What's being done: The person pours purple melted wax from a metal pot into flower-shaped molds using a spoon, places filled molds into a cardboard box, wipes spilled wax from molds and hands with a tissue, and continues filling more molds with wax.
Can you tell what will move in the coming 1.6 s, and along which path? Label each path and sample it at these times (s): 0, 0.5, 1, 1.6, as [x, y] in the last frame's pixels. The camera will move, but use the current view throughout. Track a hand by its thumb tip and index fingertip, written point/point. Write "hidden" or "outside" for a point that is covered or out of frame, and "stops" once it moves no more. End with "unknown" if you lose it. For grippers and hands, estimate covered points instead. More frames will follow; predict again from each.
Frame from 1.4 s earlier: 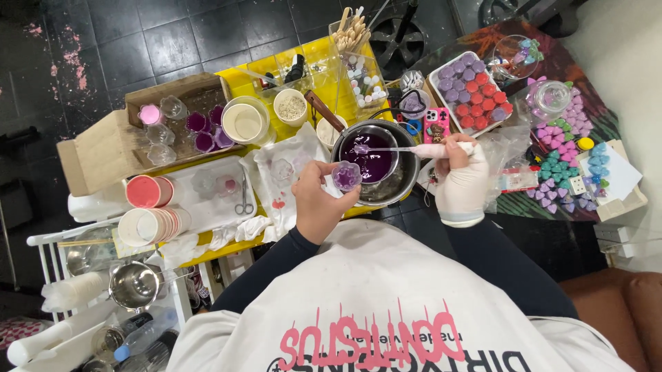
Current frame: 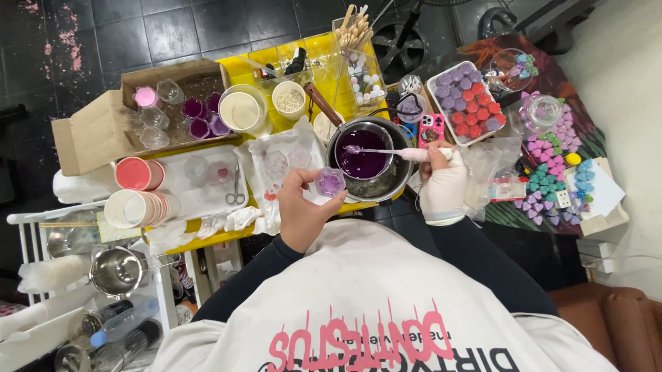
clear flower-shaped mold: [330, 183] [357, 173] [353, 175] [336, 182]
long spoon with pink and white handle: [399, 153] [416, 181] [437, 167] [402, 151]
left hand: [342, 193]/[317, 179] [368, 186]/[344, 168] [364, 189]/[342, 169] [347, 191]/[325, 177]
right hand: [434, 146]/[431, 145] [452, 180]/[451, 177] [469, 176]/[472, 172] [432, 145]/[430, 144]

